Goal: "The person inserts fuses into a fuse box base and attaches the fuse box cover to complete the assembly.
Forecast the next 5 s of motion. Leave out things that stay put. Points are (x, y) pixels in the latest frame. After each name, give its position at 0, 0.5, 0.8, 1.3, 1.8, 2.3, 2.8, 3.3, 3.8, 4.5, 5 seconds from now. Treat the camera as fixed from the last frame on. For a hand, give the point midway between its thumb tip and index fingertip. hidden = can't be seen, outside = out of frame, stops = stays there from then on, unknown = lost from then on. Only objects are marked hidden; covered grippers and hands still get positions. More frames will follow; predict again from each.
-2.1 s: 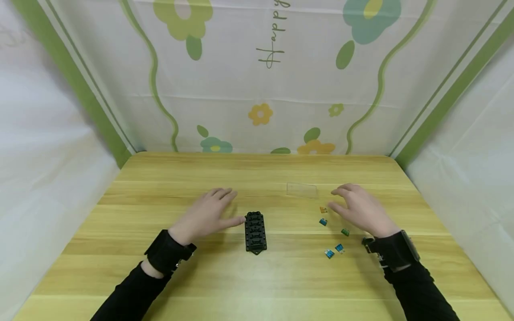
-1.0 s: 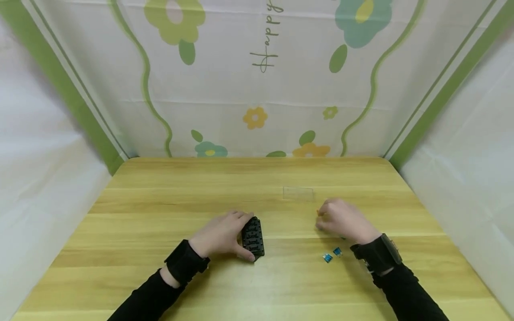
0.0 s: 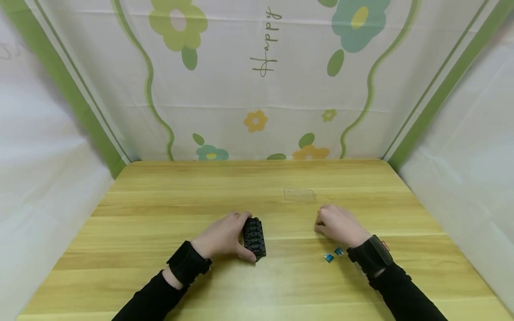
blue blade fuse: hidden hidden hidden hidden hidden (312, 215) (305, 211) (289, 207) (267, 210) (252, 217) (250, 218)
right hand: (318, 231) (323, 231) (324, 231) (326, 227) (324, 224) (316, 219) (306, 214) (288, 211) (267, 213) (253, 218) (250, 219)

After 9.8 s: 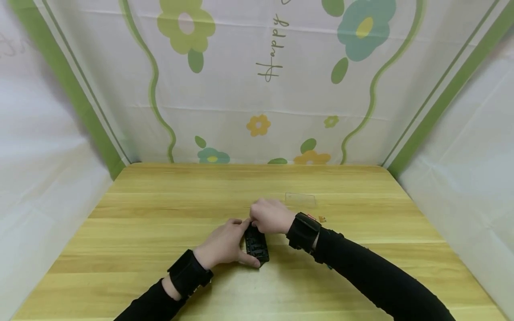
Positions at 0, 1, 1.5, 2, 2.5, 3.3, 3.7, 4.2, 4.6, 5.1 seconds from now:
right hand: (256, 226) (256, 221) (256, 222) (255, 224) (252, 225) (254, 222) (254, 220) (254, 227) (254, 223) (266, 218)

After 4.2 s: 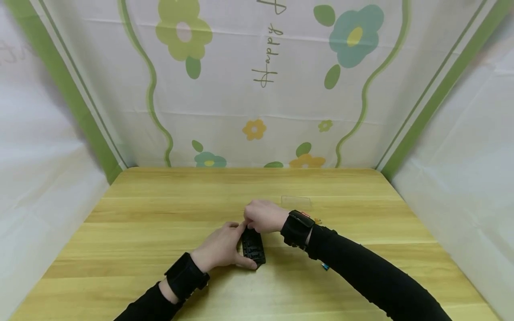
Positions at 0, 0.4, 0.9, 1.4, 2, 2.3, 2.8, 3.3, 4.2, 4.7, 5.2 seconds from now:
right hand: (251, 228) (250, 225) (262, 219) (290, 218) (319, 220) (326, 222) (325, 225) (324, 224) (321, 228) stops

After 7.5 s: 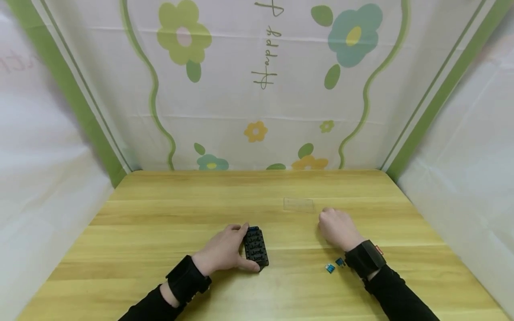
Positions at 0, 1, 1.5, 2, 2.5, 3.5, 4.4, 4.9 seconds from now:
orange blade fuse: hidden hidden hidden hidden (312, 218) (299, 218) (266, 226) (256, 229)
right hand: (328, 226) (328, 225) (328, 223) (326, 223) (313, 221) (300, 220) (265, 228) (254, 232)

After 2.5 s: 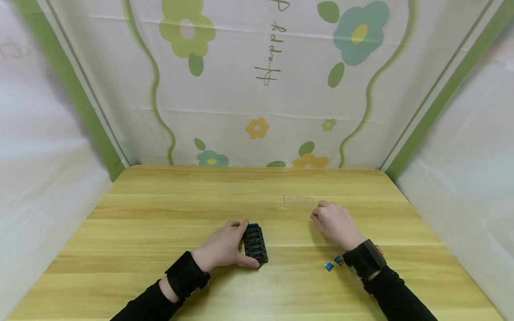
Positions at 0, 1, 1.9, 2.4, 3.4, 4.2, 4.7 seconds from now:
orange blade fuse: (312, 217) (300, 216) (267, 224) (256, 227) (254, 230) hidden hidden
right hand: (314, 219) (300, 218) (266, 226) (254, 229) (252, 233) stops

